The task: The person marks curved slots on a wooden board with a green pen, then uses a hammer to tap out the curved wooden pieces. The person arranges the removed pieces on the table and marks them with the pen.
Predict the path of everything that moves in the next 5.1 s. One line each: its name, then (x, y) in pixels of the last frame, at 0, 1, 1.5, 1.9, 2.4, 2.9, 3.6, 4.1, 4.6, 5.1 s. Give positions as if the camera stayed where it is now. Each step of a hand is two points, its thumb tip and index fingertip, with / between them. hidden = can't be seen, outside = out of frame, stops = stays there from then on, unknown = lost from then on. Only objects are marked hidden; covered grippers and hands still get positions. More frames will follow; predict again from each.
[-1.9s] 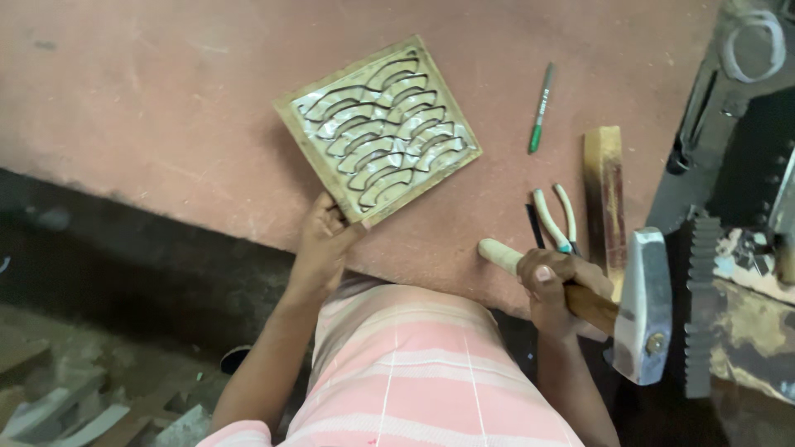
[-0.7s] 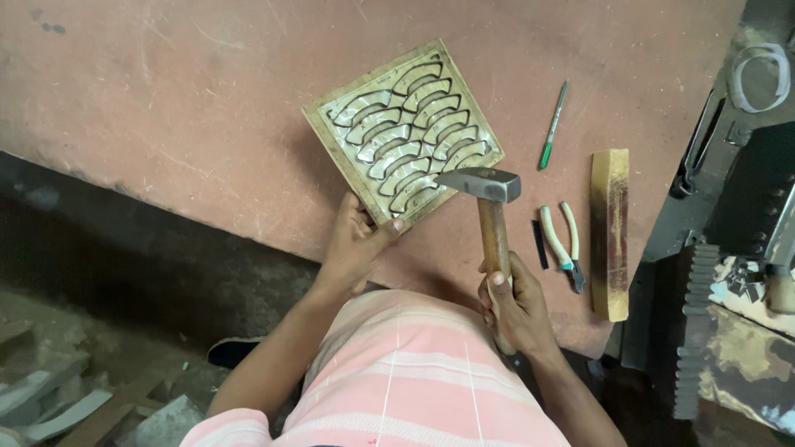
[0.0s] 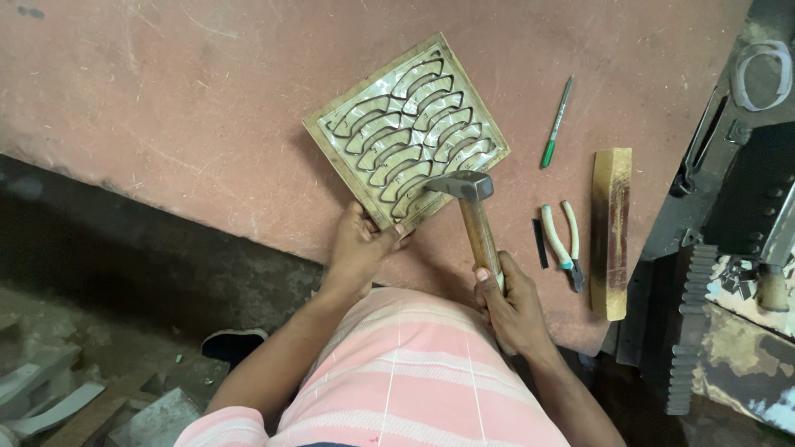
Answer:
wooden board with curved slots: (407, 134) (410, 132) (420, 130) (413, 134) (409, 134) (411, 133) (417, 141) (433, 139) stops
hammer with wooden handle: (478, 231) (554, 273) (530, 269) (520, 268) (461, 237) (462, 232) (555, 256) (529, 266) (521, 271) (515, 267)
left hand: (399, 228)/(387, 200) (404, 233)/(386, 216) (404, 233)/(387, 216) (407, 230)/(390, 207) (397, 222)/(382, 200) (394, 217)/(376, 187) (408, 225)/(387, 188) (415, 217)/(410, 191) (412, 224)/(413, 219) (410, 223)/(407, 219)
right hand: (479, 268)/(475, 276) (533, 306)/(518, 294) (510, 304)/(504, 305) (511, 308)/(502, 303) (469, 276)/(473, 285) (477, 282)/(474, 281) (536, 296)/(514, 291) (520, 303)/(508, 311) (509, 305)/(499, 315) (506, 300)/(497, 308)

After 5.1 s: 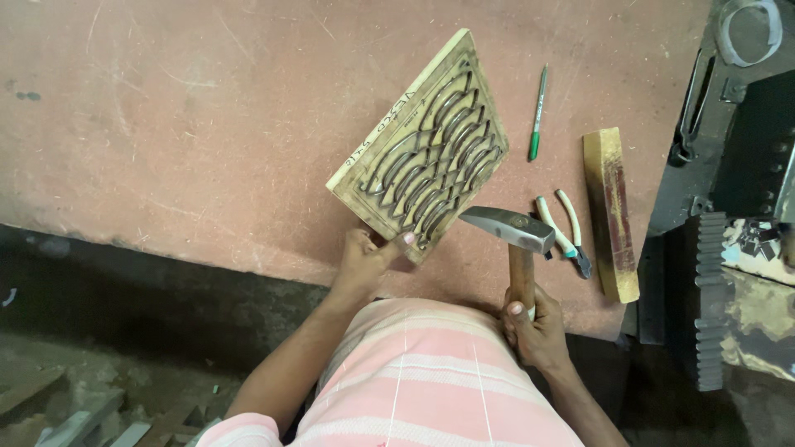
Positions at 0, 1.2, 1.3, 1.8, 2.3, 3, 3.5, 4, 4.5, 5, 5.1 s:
wooden board with curved slots: (422, 150) (402, 150) (403, 146) (405, 152) (405, 151) (398, 144) (400, 132) (409, 140) (402, 127) (405, 140) (401, 133)
hammer with wooden handle: (520, 267) (508, 237) (490, 228) (509, 240) (542, 273) (492, 230) (487, 241) (481, 248) (456, 231) (487, 228) (511, 232)
left hand: (409, 236)/(407, 232) (394, 208)/(365, 175) (390, 208)/(367, 175) (384, 200)/(363, 168) (377, 195)/(357, 162) (370, 194)/(342, 159) (368, 188)/(344, 155) (371, 188)/(346, 154) (370, 189)/(344, 153) stops
right hand: (514, 302)/(508, 310) (498, 273)/(491, 279) (498, 270)/(491, 272) (509, 278)/(494, 275) (507, 296)/(493, 301) (493, 270)/(485, 278) (486, 285)/(478, 286) (472, 280)/(471, 271) (466, 269)/(466, 279) (490, 263)/(483, 279) (501, 273)/(488, 285)

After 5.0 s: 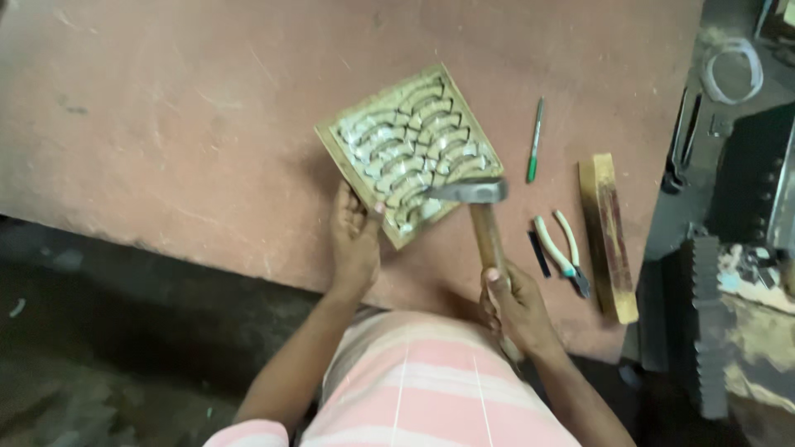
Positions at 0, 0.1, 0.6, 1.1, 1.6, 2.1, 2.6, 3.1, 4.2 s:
wooden board with curved slots: (410, 155) (406, 149) (412, 156) (414, 155) (412, 149) (414, 161) (418, 160) (425, 164) (422, 152)
hammer with wooden handle: (486, 233) (507, 235) (464, 249) (453, 249) (475, 238) (498, 232) (493, 221) (507, 227) (490, 224)
left hand: (382, 201)/(350, 167) (380, 204)/(354, 171) (381, 202)/(356, 168) (382, 191)/(358, 157) (386, 191)/(362, 152) (402, 209)/(380, 168) (417, 224)/(374, 174) (419, 221)/(380, 169) (410, 223)/(381, 175)
right hand: (489, 265)/(483, 283) (499, 273)/(488, 287) (469, 280)/(469, 286) (458, 276)/(466, 277) (481, 277)/(479, 287) (497, 267)/(485, 277) (498, 255)/(492, 268) (505, 262)/(498, 271) (500, 261)/(490, 277)

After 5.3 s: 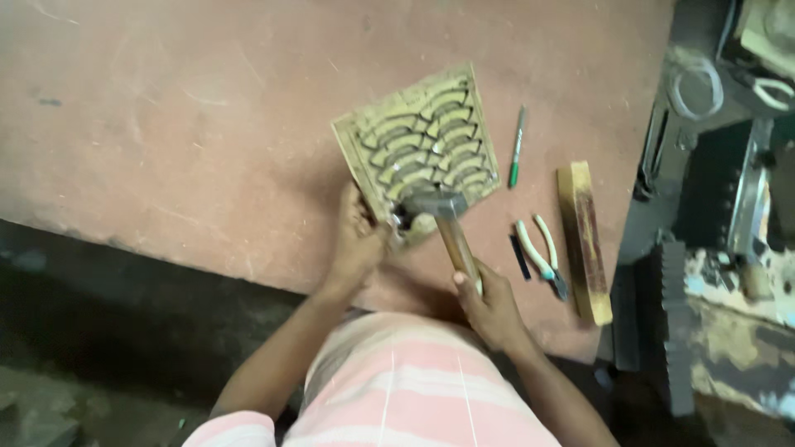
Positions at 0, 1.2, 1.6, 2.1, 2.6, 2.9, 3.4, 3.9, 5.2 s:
wooden board with curved slots: (417, 154) (420, 153) (426, 155) (412, 165) (413, 164) (417, 161) (413, 158) (435, 165) (427, 164)
hammer with wooden handle: (455, 241) (450, 232) (480, 242) (488, 234) (484, 216) (480, 221) (480, 212) (496, 231) (500, 258)
left hand: (393, 215)/(370, 167) (394, 212)/(366, 162) (410, 218)/(381, 158) (403, 196)/(383, 155) (406, 203)/(383, 157) (404, 205)/(385, 163) (400, 206)/(384, 169) (414, 207)/(399, 157) (402, 201)/(393, 159)
right hand: (461, 274)/(461, 285) (457, 272)/(457, 283) (477, 277)/(470, 287) (481, 269)/(468, 272) (480, 253)/(475, 261) (478, 253)/(471, 261) (472, 256)/(470, 257) (474, 267)/(476, 272) (481, 287)/(465, 275)

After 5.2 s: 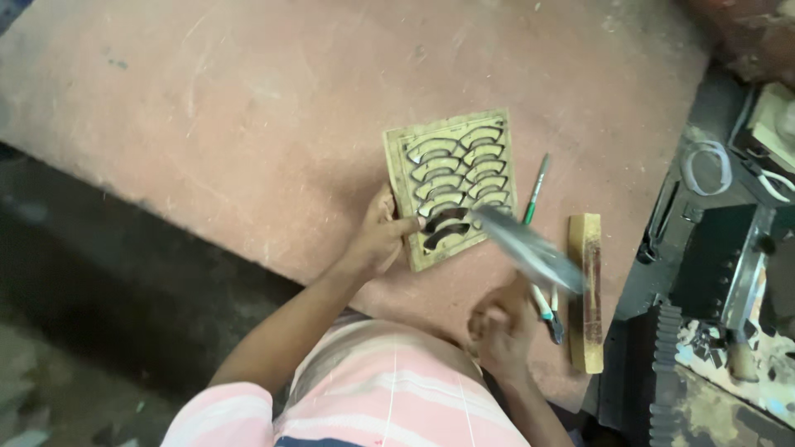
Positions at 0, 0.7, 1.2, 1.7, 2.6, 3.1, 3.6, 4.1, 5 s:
wooden board with curved slots: (452, 187) (443, 182) (445, 182) (456, 171) (462, 164) (463, 171) (463, 185) (465, 179) (465, 189)
hammer with wooden handle: (515, 287) (517, 253) (493, 275) (488, 258) (469, 228) (518, 244) (501, 249) (506, 261) (489, 263)
left hand: (423, 219)/(420, 178) (420, 225)/(410, 181) (413, 224)/(408, 185) (416, 210)/(414, 166) (420, 195)/(426, 144) (425, 207)/(425, 165) (428, 223)/(424, 184) (429, 222)/(425, 179) (429, 212)/(428, 174)
right hand: (496, 312)/(478, 299) (505, 283)/(487, 291) (478, 301)/(469, 309) (483, 293)/(500, 299) (472, 262)/(484, 261) (503, 274)/(494, 282) (492, 278)/(486, 291) (494, 286)/(483, 293) (479, 286)/(474, 294)

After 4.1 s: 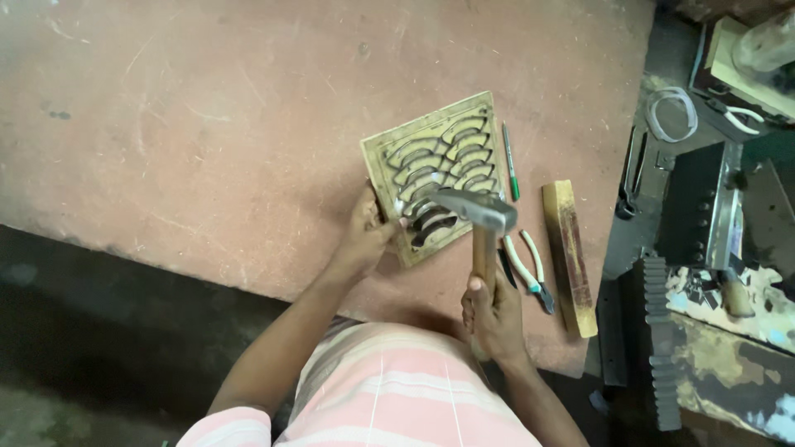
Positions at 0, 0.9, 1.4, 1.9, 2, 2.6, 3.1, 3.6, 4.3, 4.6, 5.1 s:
wooden board with curved slots: (435, 178) (437, 187) (427, 184) (430, 195) (430, 196) (424, 198) (423, 194) (431, 198) (433, 194) (428, 205) (426, 201)
hammer with wooden handle: (484, 250) (469, 254) (489, 248) (499, 246) (487, 245) (485, 248) (511, 253) (548, 270) (450, 253) (530, 290) (494, 257)
left hand: (408, 224)/(398, 184) (405, 214)/(398, 178) (408, 217)/(395, 176) (415, 233)/(404, 192) (413, 234)/(405, 199) (403, 241)/(396, 204) (400, 246)/(393, 206) (404, 250)/(394, 194) (399, 243)/(395, 203) (400, 249)/(393, 195) (398, 252)/(390, 198)
right hand: (475, 275)/(468, 284) (461, 278)/(461, 287) (478, 271)/(470, 282) (486, 277)/(475, 288) (477, 270)/(469, 283) (477, 280)/(469, 284) (500, 292)/(482, 290) (524, 307)/(502, 299) (451, 288)/(460, 298) (509, 313)/(495, 306) (486, 283)/(473, 280)

